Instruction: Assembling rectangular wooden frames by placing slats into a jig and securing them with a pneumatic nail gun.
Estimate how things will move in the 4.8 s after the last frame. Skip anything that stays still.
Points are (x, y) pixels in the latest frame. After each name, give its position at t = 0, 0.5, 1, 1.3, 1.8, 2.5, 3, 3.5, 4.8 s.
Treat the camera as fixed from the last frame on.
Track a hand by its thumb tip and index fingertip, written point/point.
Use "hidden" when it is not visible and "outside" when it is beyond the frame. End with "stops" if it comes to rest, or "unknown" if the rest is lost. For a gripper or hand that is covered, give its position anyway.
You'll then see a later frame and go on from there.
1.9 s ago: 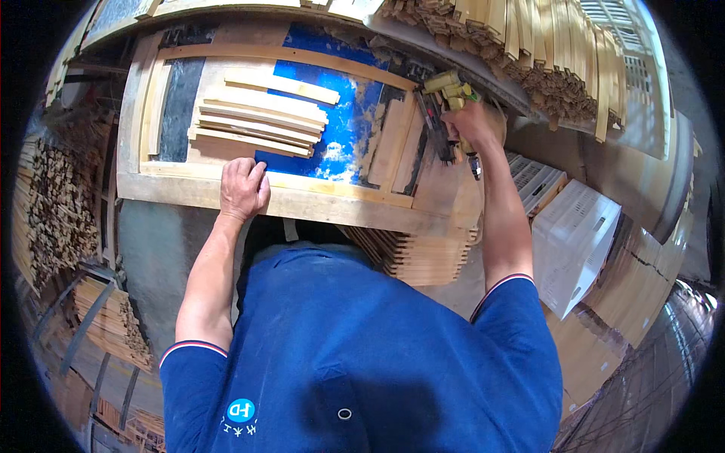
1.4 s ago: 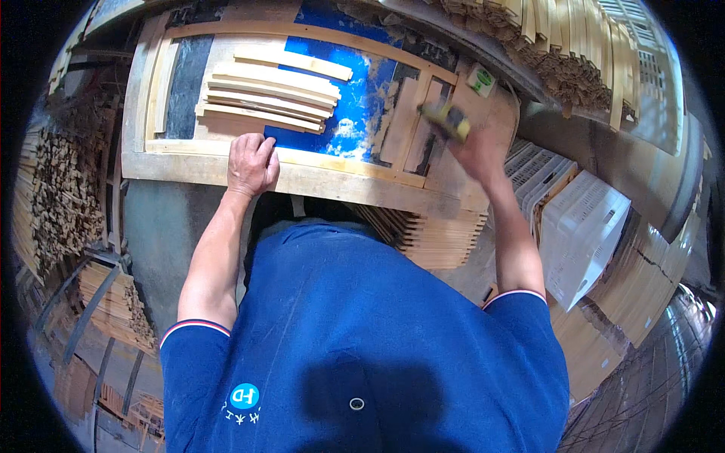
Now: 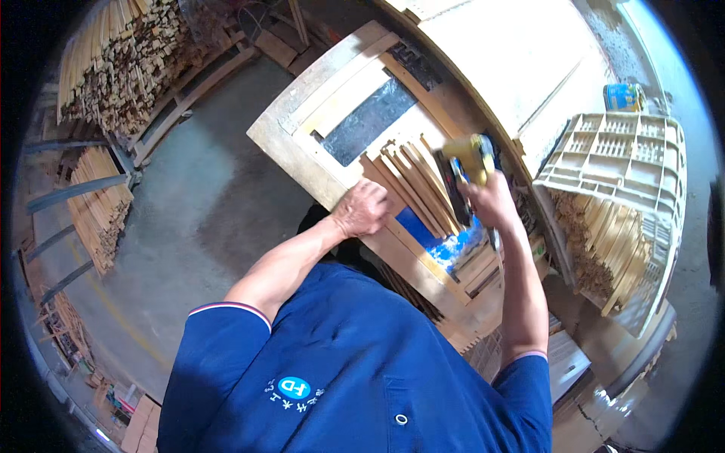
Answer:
yellow pneumatic nail gun: (469, 170) (410, 62) (406, 62) (333, 135) (326, 140) (492, 222) (507, 295) (523, 278) (525, 291)
left hand: (385, 216)/(385, 207) (374, 201)/(368, 198) (375, 205)/(370, 199) (376, 207)/(371, 199) (378, 206)/(373, 200) (376, 200)/(376, 196) (353, 189)/(358, 182) (347, 185)/(354, 179) (360, 196)/(358, 181)
right hand: (462, 183)/(467, 184) (414, 78)/(422, 81) (414, 86)/(420, 78) (359, 143)/(346, 134) (350, 146)/(344, 139) (485, 241)/(494, 224) (494, 306)/(501, 303) (509, 281)/(524, 278) (492, 194)/(512, 195)

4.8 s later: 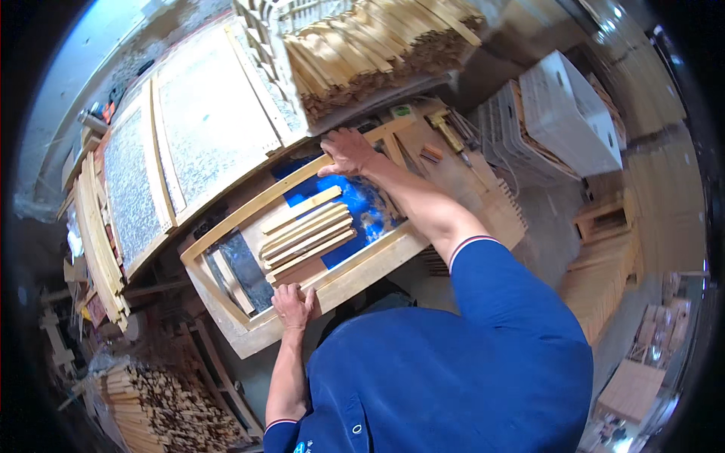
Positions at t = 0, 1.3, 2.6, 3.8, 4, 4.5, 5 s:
rectangular wooden frame: (304, 223) (506, 279) (498, 261) hidden hidden hidden hidden
long wooden slat: hidden hidden hidden (156, 165) (149, 166) (151, 190) (329, 247)
left hand: (312, 289)/(299, 289) (477, 327)/(480, 320) (379, 301)/(370, 294) (166, 200)/(168, 205) (162, 202)/(165, 206) (195, 269)/(198, 261) (268, 310)/(263, 309)
right hand: (322, 176)/(328, 151) (522, 270)/(514, 272) (508, 247)/(498, 242) (470, 288)/(468, 286) (471, 282)/(471, 280) (404, 217)/(401, 206) (351, 238)/(344, 223)

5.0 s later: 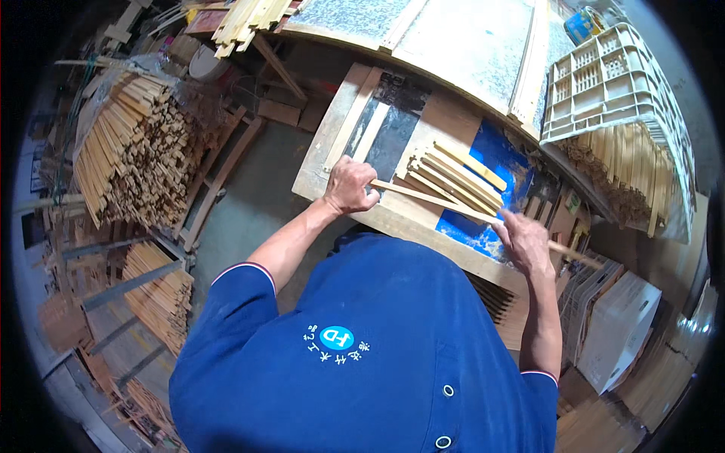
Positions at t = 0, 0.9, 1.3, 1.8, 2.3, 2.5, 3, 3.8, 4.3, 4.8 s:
long wooden slat: (481, 216) (477, 137) stops
long wooden slat: (528, 62) (526, 61) (526, 61) (492, 25) (496, 206) (463, 227) (429, 223) (432, 231) stops
short wooden slat: (470, 164) (470, 164) (470, 164) (470, 164) (470, 164) (470, 164) (470, 164) (475, 155) (533, 215) (530, 222)
short wooden slat: hidden hidden hidden hidden hidden hidden (460, 174) (468, 179) (467, 176) (464, 149)
left hand: (373, 189)/(369, 183) (422, 163)/(422, 157) (511, 93)/(504, 92) (425, 119)/(429, 118) (399, 185)/(380, 187) (407, 196)/(393, 193) (407, 200)/(406, 195) (450, 179)/(444, 170) (449, 165)/(443, 163) (437, 142)/(433, 137)
right hand: (497, 229)/(502, 215) (496, 148)/(506, 140) (495, 289)/(499, 283) (533, 253)/(543, 242) (511, 195)/(521, 175) (493, 238)/(503, 235) (452, 233)/(459, 233) (489, 176)/(495, 174) (521, 234)/(525, 225) (512, 256)/(516, 240)

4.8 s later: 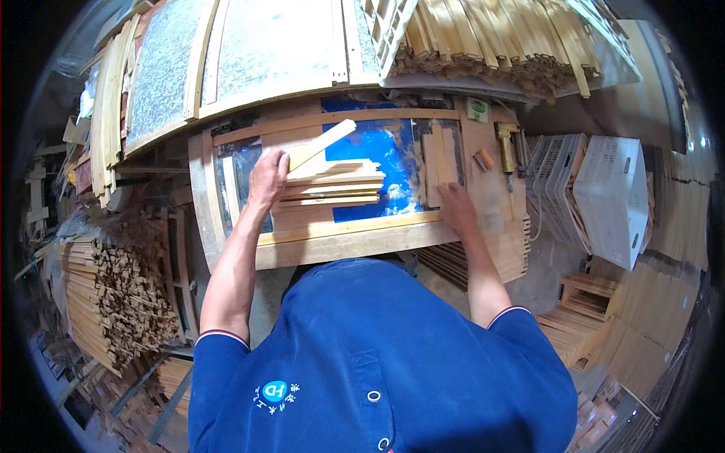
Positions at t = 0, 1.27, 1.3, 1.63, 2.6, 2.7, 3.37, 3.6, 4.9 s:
yellow pneumatic nail gun: (510, 146) (510, 146) (510, 146) (510, 146) (507, 136) (516, 132) (465, 126) (466, 127) (463, 219)
short wooden slat: (314, 146) (222, 182) (222, 182) (222, 188) (223, 197) stops
left hand: (288, 157)/(283, 154) (233, 193)/(227, 186) (233, 194)/(227, 186) (232, 195)/(226, 189) (347, 224)/(344, 219) stops
right hand: (444, 203)/(439, 186) (451, 175)/(446, 157) (450, 174)/(446, 157) (449, 170)/(443, 154) (503, 150)/(510, 139) (508, 147)/(516, 142) (461, 131)/(468, 134) (464, 132)/(470, 135) (481, 224)/(472, 212)

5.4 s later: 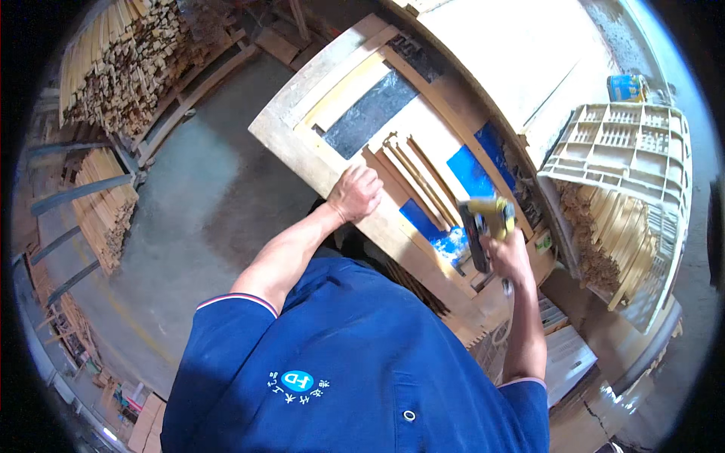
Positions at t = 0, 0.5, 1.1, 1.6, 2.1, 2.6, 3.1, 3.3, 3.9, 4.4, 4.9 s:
yellow pneumatic nail gun: (487, 226) (493, 210) (506, 368) (479, 373) (493, 364) (525, 292) (417, 62) (405, 54) (405, 51) (319, 133) (319, 134)
left hand: (382, 199)/(380, 191) (409, 231)/(426, 193) (455, 326)/(488, 311) (476, 315)/(478, 306) (502, 329)/(499, 329) (470, 266)/(474, 253) (369, 188)/(364, 183) (371, 191)/(365, 187) (373, 196)/(368, 191) (376, 199)/(372, 193) (377, 202)/(377, 192)
right hand: (484, 239)/(487, 240) (459, 220)/(468, 202) (496, 363)/(486, 360) (476, 375)/(466, 368) (487, 364)/(483, 359) (523, 289)/(520, 286) (415, 67)/(426, 80) (409, 61)/(419, 70) (419, 74)/(429, 79) (348, 141)/(340, 132) (348, 143)/(343, 135)

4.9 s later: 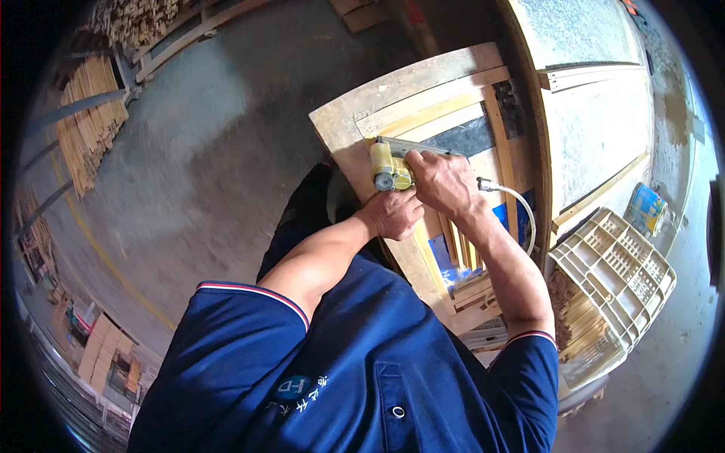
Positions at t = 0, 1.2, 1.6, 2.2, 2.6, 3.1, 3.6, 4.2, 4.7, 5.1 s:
yellow pneumatic nail gun: (402, 165) (500, 303) (500, 310) stops
long wooden slat: (505, 170) (505, 170) (505, 170) (510, 214) (496, 333) (427, 385) (381, 364) (386, 345) (392, 352) (392, 352)
long wooden slat: (417, 234) (417, 234) (417, 234) (424, 251) (412, 314) (361, 344) hidden hidden hidden hidden
short wooden slat: (483, 289) (483, 289) (483, 289) (452, 351) (425, 393) (396, 396) hidden hidden hidden hidden
short wooden slat: (431, 113) (431, 113) (431, 113) (450, 127) (544, 254) (405, 352) hidden hidden hidden hidden
left hand: (411, 223)/(414, 213) (393, 192)/(394, 187) (388, 191)/(393, 185) (397, 206)/(398, 191) (407, 269)/(417, 251) (352, 335)/(354, 335) (388, 306)/(393, 297) (342, 226)/(345, 207) (391, 239)/(391, 225) (542, 187)/(543, 169)
right hand: (418, 174)/(416, 163) (484, 299)/(499, 301) (497, 256)/(508, 249) (516, 261)/(527, 266) (464, 377)/(472, 386) (432, 381)/(427, 377) (375, 342)/(375, 338) (378, 318)/(375, 310) (383, 327)/(381, 318) (368, 335)/(367, 334)

